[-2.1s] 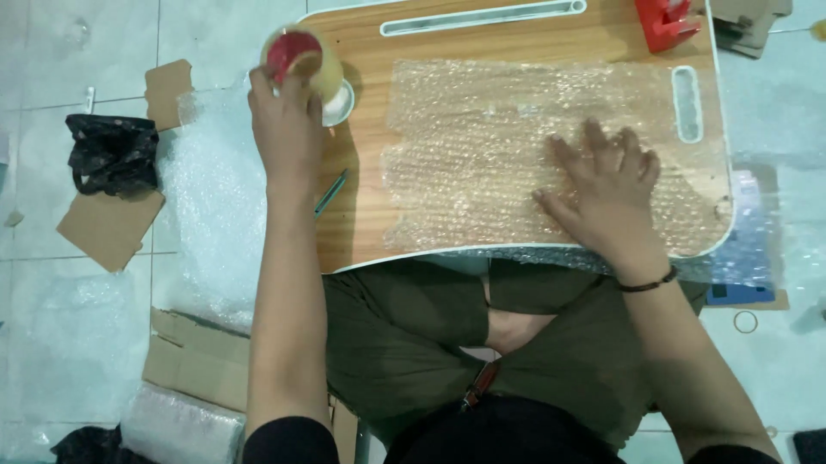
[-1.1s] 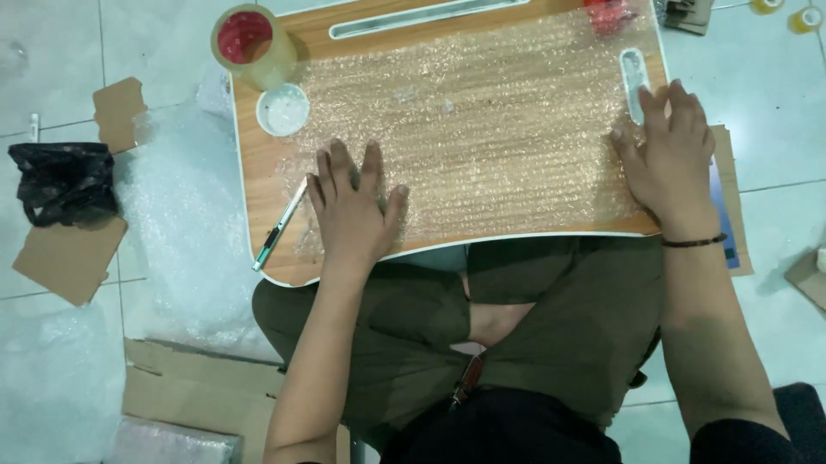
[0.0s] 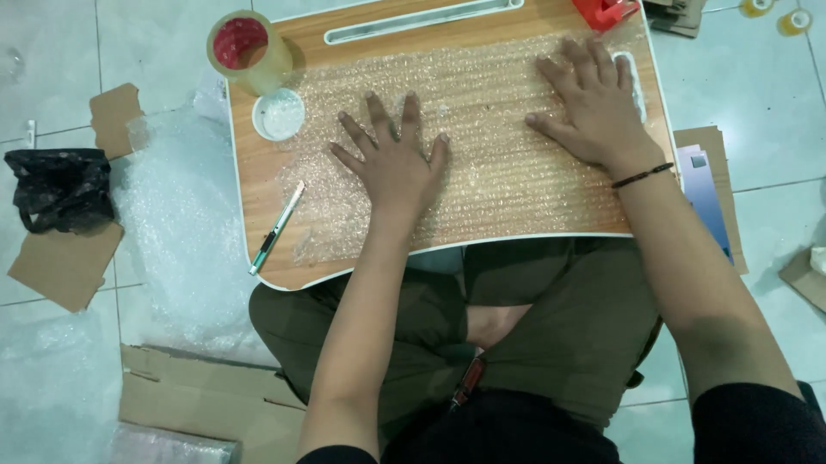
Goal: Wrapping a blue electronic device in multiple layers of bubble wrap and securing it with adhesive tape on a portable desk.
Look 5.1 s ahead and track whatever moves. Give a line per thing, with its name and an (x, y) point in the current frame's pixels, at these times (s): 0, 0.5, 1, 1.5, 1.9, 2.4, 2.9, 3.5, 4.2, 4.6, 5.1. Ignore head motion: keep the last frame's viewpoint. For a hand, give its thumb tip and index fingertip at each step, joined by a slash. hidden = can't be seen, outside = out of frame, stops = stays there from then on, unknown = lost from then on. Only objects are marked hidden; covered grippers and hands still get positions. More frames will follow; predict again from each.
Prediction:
blue flat device with black pads: (702, 200) (702, 200) (707, 197) (708, 200) (710, 199) (713, 201) (724, 203) (721, 198) (704, 187) (707, 187) (768, 173)
right hand: (529, 120)/(543, 63) (661, 121)/(671, 83) (681, 231)/(733, 201) (661, 243)/(710, 220) (663, 240)/(715, 218) (664, 240)/(717, 220) (673, 241)/(726, 225) (666, 240)/(722, 221) (651, 231)/(703, 208) (655, 231)/(709, 211) (698, 227)/(764, 213)

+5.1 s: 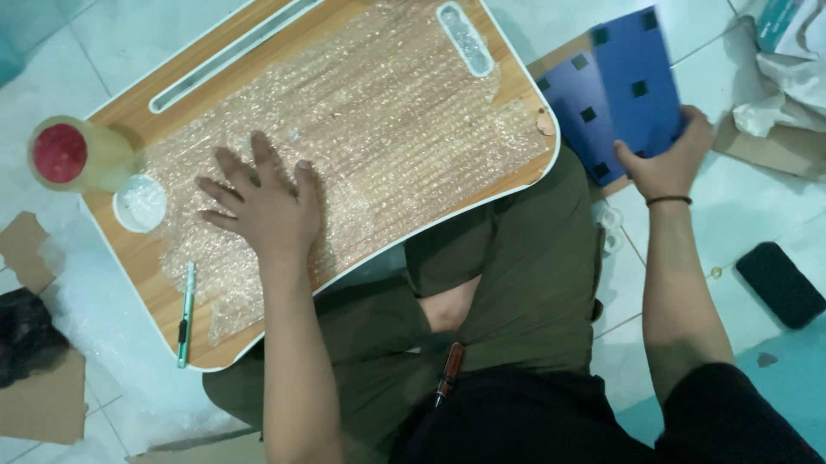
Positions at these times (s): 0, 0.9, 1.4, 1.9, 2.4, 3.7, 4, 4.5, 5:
blue flat device with black pads: (638, 88) (362, 122) (355, 121) (357, 125) (359, 122) (309, 162) (319, 165) (324, 158) (323, 158)
left hand: (304, 165)/(257, 137) (306, 177)/(260, 141) (320, 176)/(275, 147) (341, 171)/(302, 132) (310, 219)/(277, 189) (307, 238)/(278, 204) (301, 244)/(269, 206) (366, 216)/(328, 169) (363, 217)/(328, 171)
right hand: (621, 143)/(679, 107) (374, 194)/(415, 118) (356, 190)/(393, 120) (350, 193)/(398, 119) (360, 192)/(400, 105) (335, 218)/(343, 151) (393, 185)/(375, 147) (399, 148)/(383, 102) (398, 144)/(384, 97)

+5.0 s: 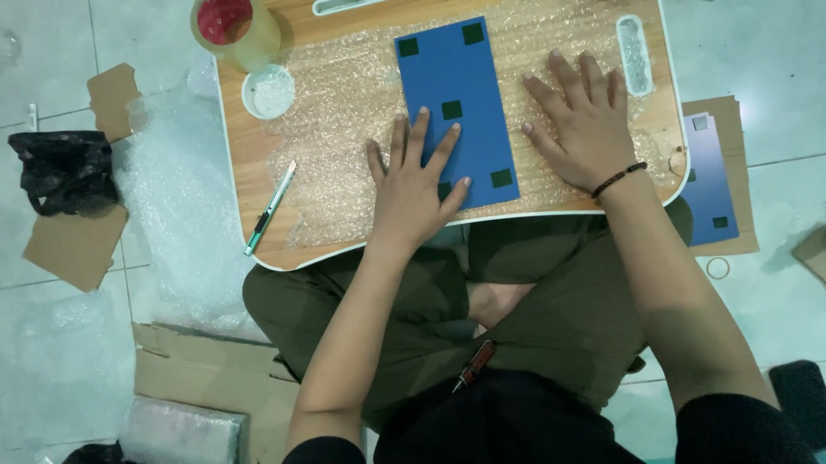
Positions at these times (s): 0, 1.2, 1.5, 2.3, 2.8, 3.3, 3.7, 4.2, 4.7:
sheet of bubble wrap: (462, 124) (462, 123) (460, 122) (456, 116) (382, 119) (380, 124) (444, 118) (397, 120) (378, 121)
left hand: (466, 181)/(452, 127) (465, 158)/(452, 104) (466, 157)/(451, 104) (466, 154)/(445, 102) (435, 151)/(420, 120) (475, 152)/(470, 90) (548, 155)/(545, 137) (454, 185)/(435, 128) (375, 172)/(393, 173)
right hand: (529, 125)/(532, 80) (547, 121)/(554, 68) (616, 80)/(664, 57) (614, 67)/(619, 4) (387, 113)/(373, 60) (490, 138)/(485, 64) (617, 100)/(650, 26) (531, 119)/(492, 83) (442, 177)/(421, 149)

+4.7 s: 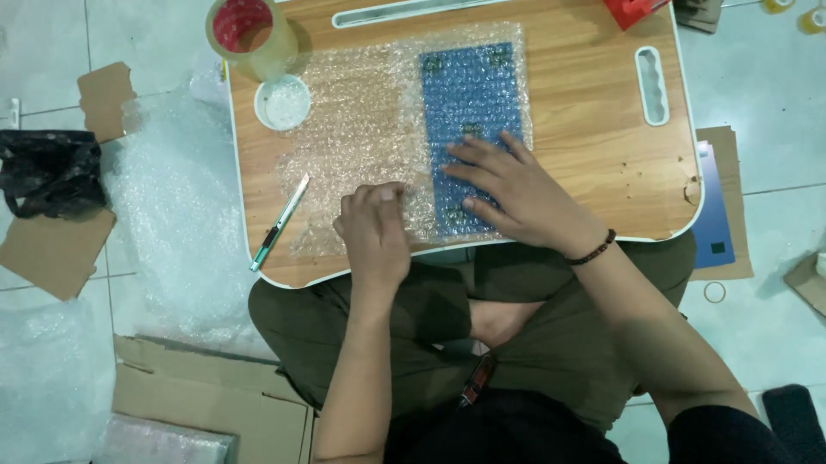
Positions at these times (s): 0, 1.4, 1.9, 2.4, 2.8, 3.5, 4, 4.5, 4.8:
sheet of bubble wrap: (403, 142) (487, 143) (490, 143) (490, 143) (490, 143) (458, 153) stops
blue flat device with black pads: (474, 135) (490, 138) (487, 138) (488, 134) (482, 132) (501, 132) (502, 134) stops
left hand: (398, 192)/(413, 193) (594, 195)/(588, 177) (423, 184)/(424, 165) (452, 164)/(438, 165) (440, 166)/(436, 166) (412, 211)/(395, 171) stops
right hand: (465, 200)/(443, 171) (667, 134)/(689, 88) (529, 160)/(535, 139) (532, 143)/(539, 120) (530, 140)/(539, 113) (552, 142)/(560, 119) (552, 146)/(560, 123) (556, 148)/(562, 125) (557, 149)/(563, 130)

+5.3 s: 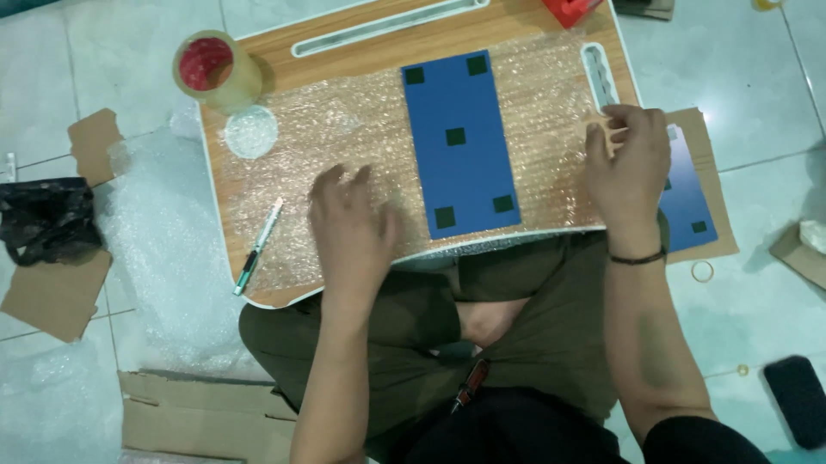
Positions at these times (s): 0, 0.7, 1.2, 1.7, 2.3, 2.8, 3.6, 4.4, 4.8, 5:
sheet of bubble wrap: (410, 161) (362, 168) (351, 164) (355, 165) (355, 162) (355, 161) (357, 162) (361, 160) stops
left hand: (391, 206)/(373, 169) (417, 196)/(410, 152) (428, 204)/(423, 173) (439, 240)/(426, 209) (429, 244)/(420, 216) (413, 247)/(403, 221) (411, 238)/(401, 208) (412, 215)/(413, 193) (410, 210)/(414, 192) (411, 213)/(411, 186)
right hand: (591, 129)/(598, 116) (435, 164)/(422, 121) (491, 123)/(468, 98) (428, 136)/(418, 86) (424, 139)/(416, 85) (421, 138)/(419, 86) (421, 161)/(422, 87) (455, 182)/(449, 117) stops

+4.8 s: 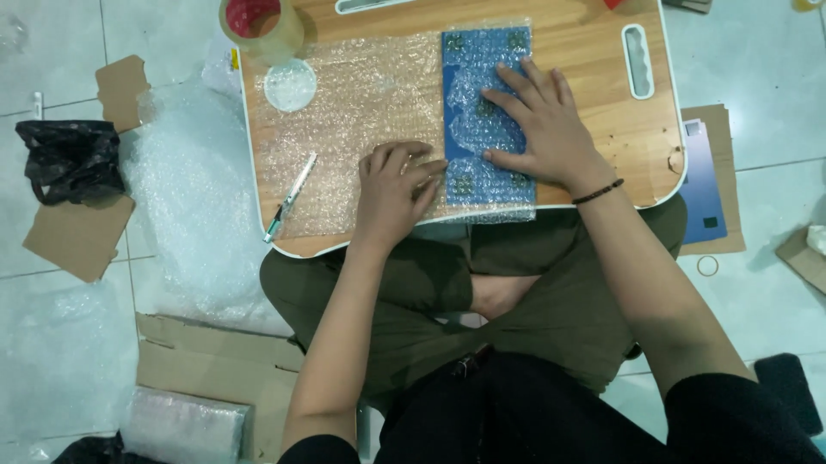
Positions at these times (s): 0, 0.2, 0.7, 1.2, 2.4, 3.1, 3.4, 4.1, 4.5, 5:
sheet of bubble wrap: (396, 131) (398, 131) (398, 135) (398, 133) (402, 132) (413, 109) stops
blue flat device with black pads: (488, 113) (489, 113) (490, 117) (486, 114) (490, 115) (493, 92) stops
green utility knife: (290, 197) (290, 197) (290, 197) (290, 197) (304, 195) (312, 173) (294, 184) (228, 194) (357, 146) (343, 164)
left hand: (437, 185)/(443, 167) (437, 187)/(440, 160) (439, 192)/(446, 166) (434, 184)/(438, 155) (308, 208)/(288, 186) (319, 190)/(301, 161) (312, 197)/(279, 168) (250, 216)/(240, 175) (360, 164)/(363, 138) (456, 176)/(459, 138)
right hand: (483, 158)/(487, 90) (485, 158)/(488, 91) (487, 161)/(489, 92) (484, 161)/(492, 91) (476, 182)/(480, 109) (483, 187)/(468, 149) (484, 191)/(462, 151) (474, 212)/(463, 177) (503, 196)/(504, 161) (603, 79)/(608, 67)

